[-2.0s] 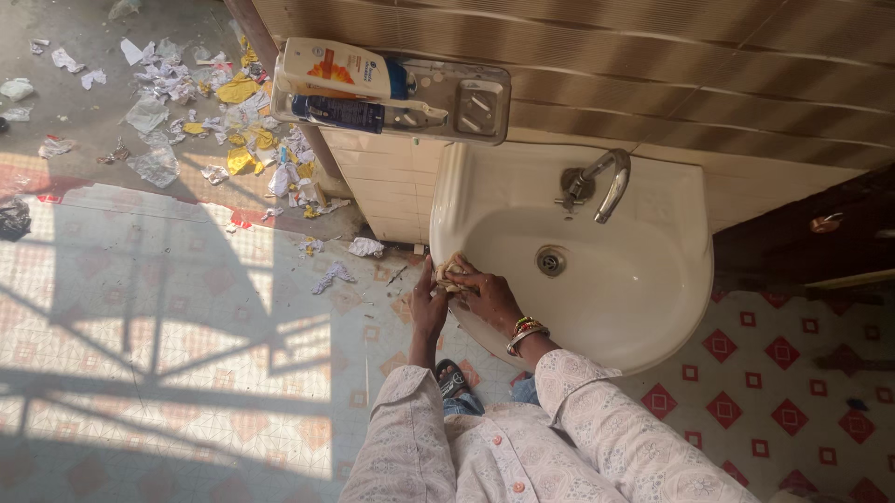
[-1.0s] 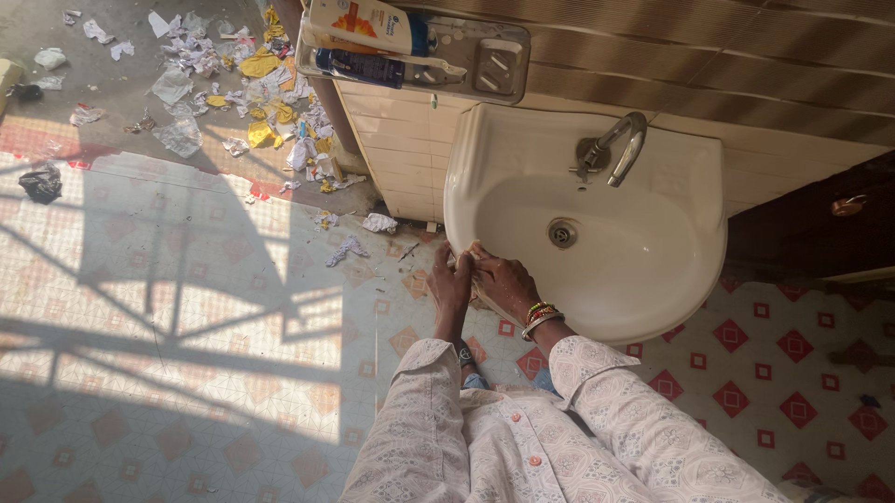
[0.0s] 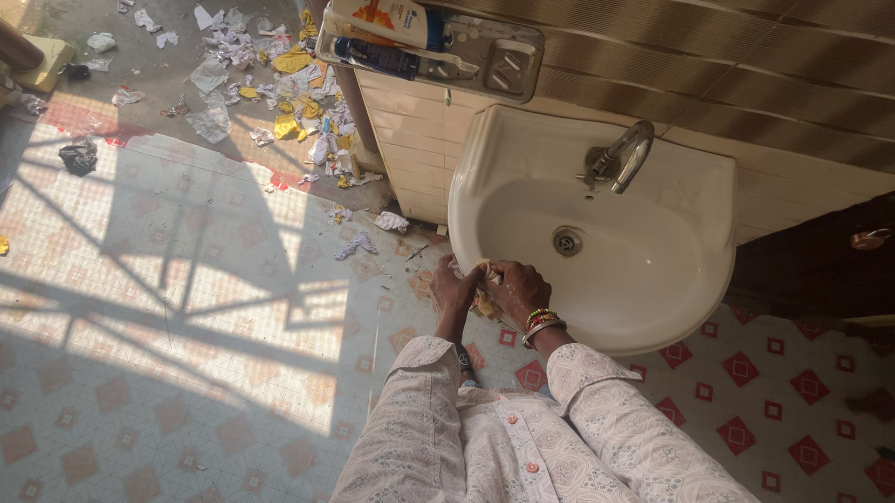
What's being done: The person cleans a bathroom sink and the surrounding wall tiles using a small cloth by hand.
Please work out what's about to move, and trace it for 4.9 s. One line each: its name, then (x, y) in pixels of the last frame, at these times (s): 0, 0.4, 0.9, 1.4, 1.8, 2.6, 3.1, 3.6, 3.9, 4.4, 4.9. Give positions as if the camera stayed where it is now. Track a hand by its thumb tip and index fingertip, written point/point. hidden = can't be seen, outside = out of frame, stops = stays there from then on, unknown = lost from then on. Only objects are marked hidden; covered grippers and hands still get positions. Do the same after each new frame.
left hand: (482, 267)/(451, 257) (484, 264)/(454, 258) (489, 269)/(454, 266) (488, 272)/(471, 280) (488, 278)/(475, 284) (483, 282)/(470, 280) (485, 286)/(488, 284) (478, 286)/(484, 276) (479, 284)/(481, 272) (478, 289)/(480, 280) (482, 292)/(480, 283)
right hand: (477, 276)/(491, 272) (478, 278)/(492, 270) (481, 285)/(498, 279) (484, 280)/(499, 273) (498, 285)/(500, 271) stops

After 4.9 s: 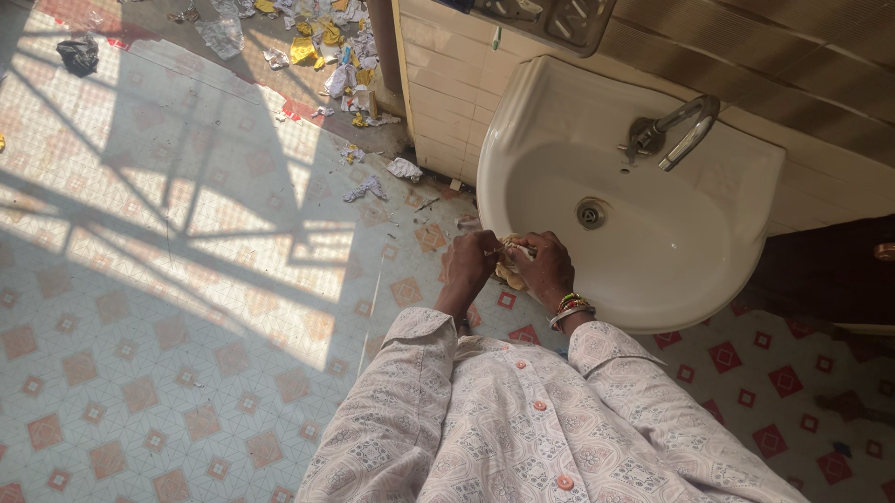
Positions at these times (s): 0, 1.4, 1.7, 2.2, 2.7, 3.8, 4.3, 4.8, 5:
small beige cloth: (510, 260) (529, 272) (526, 270) (501, 238) (500, 237) (507, 245) (500, 231) (505, 231) (507, 237)
left hand: (497, 256)/(497, 246) (512, 271)/(512, 263) (506, 265)/(510, 260) (488, 232)/(486, 229) (482, 227)/(483, 225) (495, 242)/(489, 239) (485, 227)/(483, 221) (489, 230)/(487, 225) (491, 236)/(490, 231)
right hand: (510, 252)/(519, 245) (528, 265)/(533, 256) (525, 263)/(530, 252) (501, 231)/(508, 220) (500, 227)/(505, 217) (505, 239)/(509, 228) (498, 223)/(506, 212) (504, 226)/(508, 217) (507, 232)/(511, 225)

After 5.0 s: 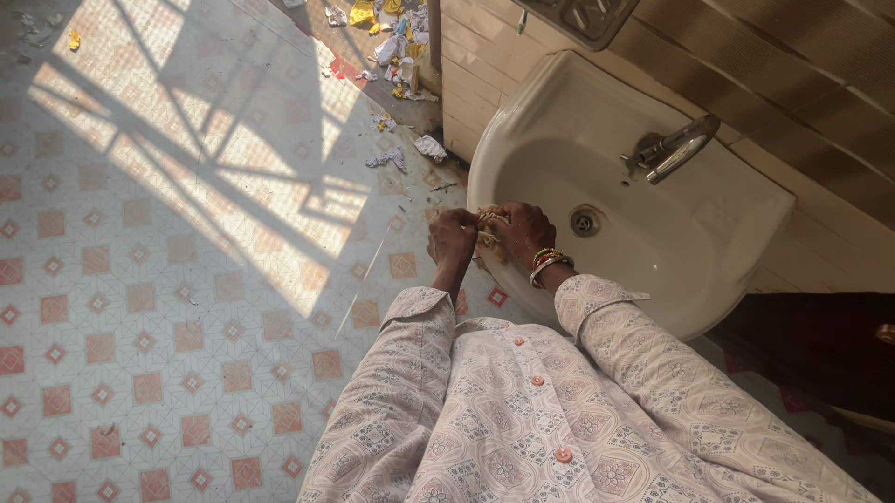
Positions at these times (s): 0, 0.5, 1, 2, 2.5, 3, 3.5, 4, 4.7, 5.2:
small beige cloth: (489, 228) (491, 233) (488, 214) (492, 238) (487, 239) (483, 231) (485, 245) (487, 246) (481, 227) (508, 263)
left hand: (474, 223)/(475, 218) (476, 229)/(473, 224) (474, 206)/(472, 204) (477, 232)/(476, 230) (477, 236)/(471, 233) (477, 231)/(470, 229) (480, 246)/(471, 246) (485, 248)/(473, 250) (475, 228)/(467, 225) (500, 268)/(489, 265)
right hand: (489, 222)/(496, 216) (487, 229)/(497, 220) (485, 207)/(498, 199) (490, 235)/(500, 229) (485, 235)/(497, 226) (485, 225)/(493, 214) (482, 244)/(492, 230) (482, 251)/(501, 211) (479, 224)/(496, 210) (509, 265)/(520, 249)

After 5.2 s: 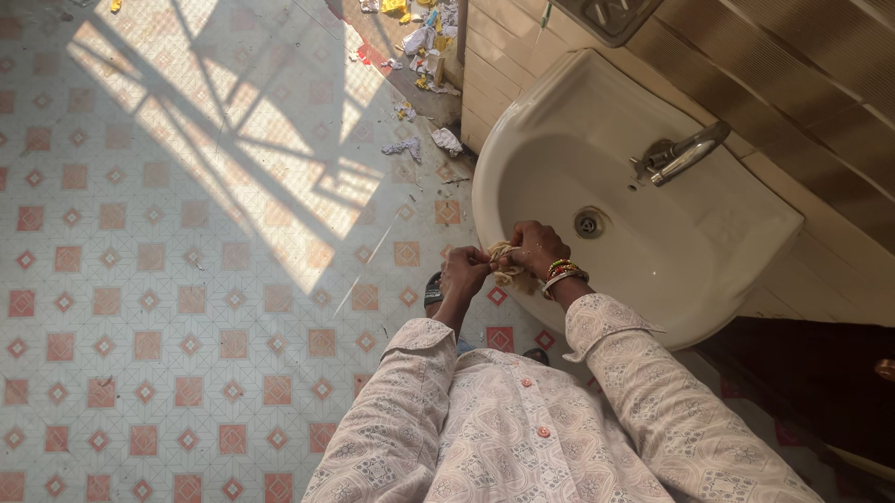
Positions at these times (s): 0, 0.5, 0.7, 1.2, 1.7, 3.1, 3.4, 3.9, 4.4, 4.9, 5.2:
small beige cloth: (503, 261) (505, 266) (495, 254) (483, 224) (514, 267) (509, 280) (536, 302) (599, 326) (661, 332) (701, 300) (639, 311)
left hand: (496, 265)/(486, 262) (496, 269)/(487, 266) (488, 258)/(478, 256) (477, 226)/(469, 225) (503, 263)/(496, 261) (498, 257)/(503, 253) (521, 298)/(531, 286) (582, 327)/(586, 327) (624, 347)/(629, 328) (616, 352)/(610, 332) (590, 329)/(571, 322)
right hand: (504, 262)/(517, 248) (505, 264)/(519, 256) (492, 251)/(510, 241) (482, 217)/(498, 208) (512, 262)/(526, 254) (502, 273)/(521, 265) (529, 298)/(543, 290) (598, 329)/(600, 313) (656, 345)/(661, 332) (686, 313)/(686, 296) (628, 321)/(632, 313)

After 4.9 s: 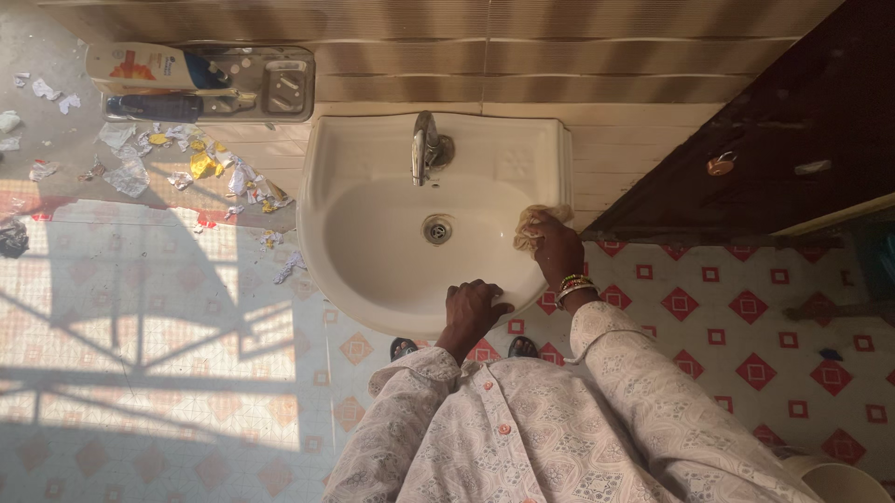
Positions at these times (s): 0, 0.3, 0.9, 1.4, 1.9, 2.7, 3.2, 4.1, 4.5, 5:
small beige cloth: (538, 225) (509, 264) (476, 292) (427, 278) (466, 277) (429, 232) (466, 247) (462, 251) (413, 223) (392, 260)
left hand: (510, 310)/(498, 296) (480, 306)/(467, 310) (460, 302)/(460, 307) (419, 289)/(407, 293) (479, 299)/(464, 303) (419, 270)/(416, 240) (452, 270)/(435, 274) (452, 267)/(459, 253) (393, 233)/(408, 217) (388, 282)/(394, 265)
right hand: (537, 242)/(526, 229) (506, 277)/(506, 268) (486, 293)/(485, 286) (506, 285)/(507, 289) (488, 281)/(493, 289) (459, 275)/(464, 290) (458, 276)/(463, 287) (458, 271)/(460, 279) stops

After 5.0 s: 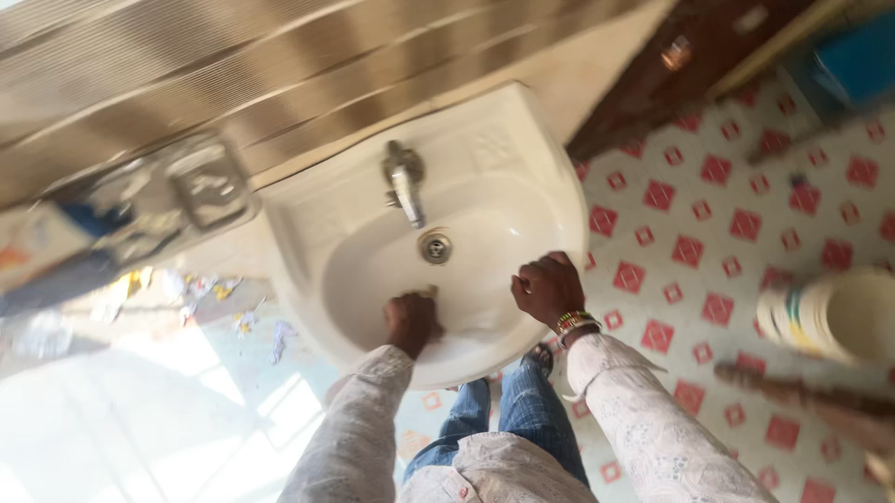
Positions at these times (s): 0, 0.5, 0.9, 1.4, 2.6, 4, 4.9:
small beige cloth: (424, 300) (454, 318) (458, 316) hidden (537, 275) (441, 300) (351, 211)
left hand: (433, 325)/(427, 304) (441, 320)/(431, 327) (487, 342)/(436, 306) (526, 322)/(494, 305) (497, 349)/(452, 329) (411, 332)/(409, 325) (366, 312)/(323, 265)
right hand: (514, 279)/(527, 288) (511, 268)/(523, 276) (468, 324)/(464, 313) (500, 308)/(490, 298) (532, 276)/(537, 270) (448, 273)/(437, 277) (345, 233)/(325, 200)

